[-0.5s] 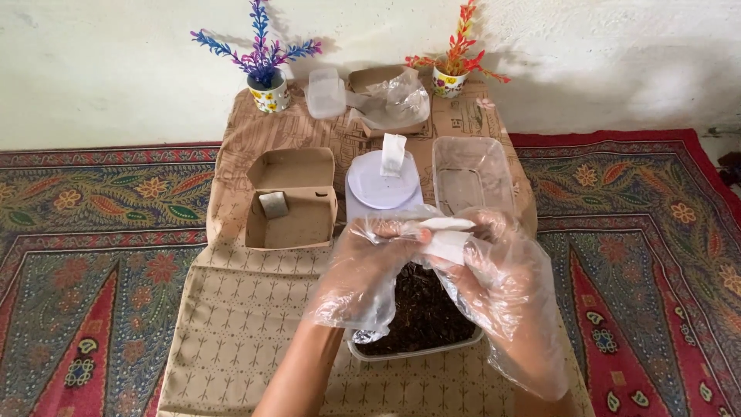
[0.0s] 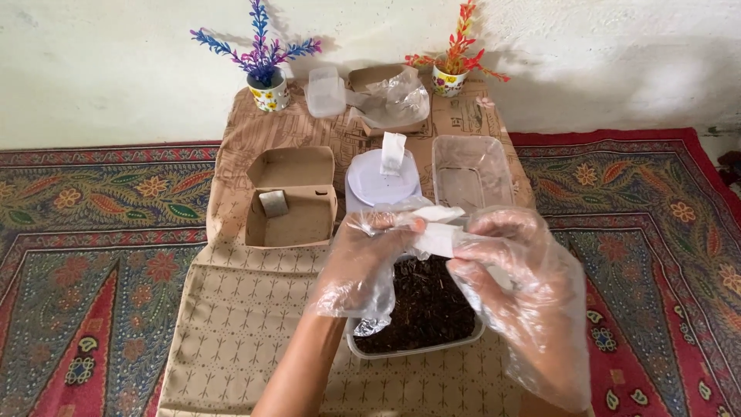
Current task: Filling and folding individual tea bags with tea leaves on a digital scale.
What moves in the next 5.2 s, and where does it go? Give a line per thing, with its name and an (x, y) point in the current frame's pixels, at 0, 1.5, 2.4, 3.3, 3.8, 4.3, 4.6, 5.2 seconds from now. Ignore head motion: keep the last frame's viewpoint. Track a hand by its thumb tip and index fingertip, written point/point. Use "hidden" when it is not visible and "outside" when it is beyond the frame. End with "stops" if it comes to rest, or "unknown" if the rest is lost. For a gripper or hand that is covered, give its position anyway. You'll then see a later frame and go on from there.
white paper tea bag: (438, 233) (402, 199) (404, 199) (401, 198) (413, 198) (403, 193) (416, 218) (420, 257)
left hand: (426, 225)/(428, 218) (386, 216)/(389, 204) (392, 210)/(396, 200) (389, 205)/(393, 199) (399, 210)/(408, 197) (393, 202)/(399, 197) (402, 226)/(413, 225) (405, 258)/(416, 262)
right hand: (455, 260)/(458, 251) (372, 291)/(368, 290) (358, 311)/(364, 296) (365, 292)/(355, 301) (379, 290)/(383, 296) (379, 303)/(380, 290) (442, 290)/(428, 266) (442, 271)/(431, 254)

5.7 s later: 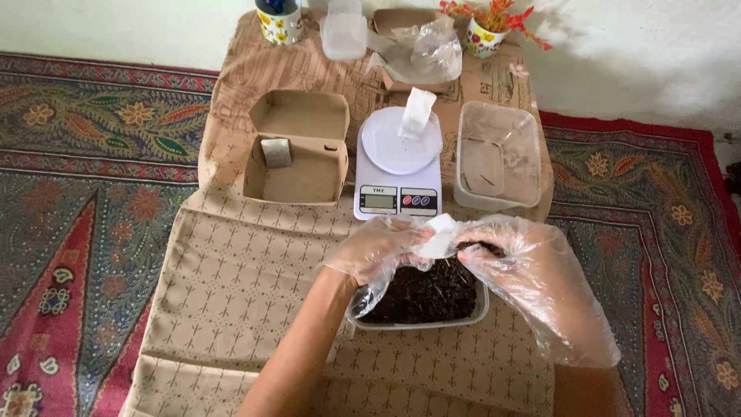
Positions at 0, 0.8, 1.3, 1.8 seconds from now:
pinch of dark tea leaves: (477, 247) (452, 256) hidden hidden
right hand: (464, 257)/(452, 243) (459, 258)/(451, 250) (480, 257)/(450, 247) (481, 264)/(461, 258)

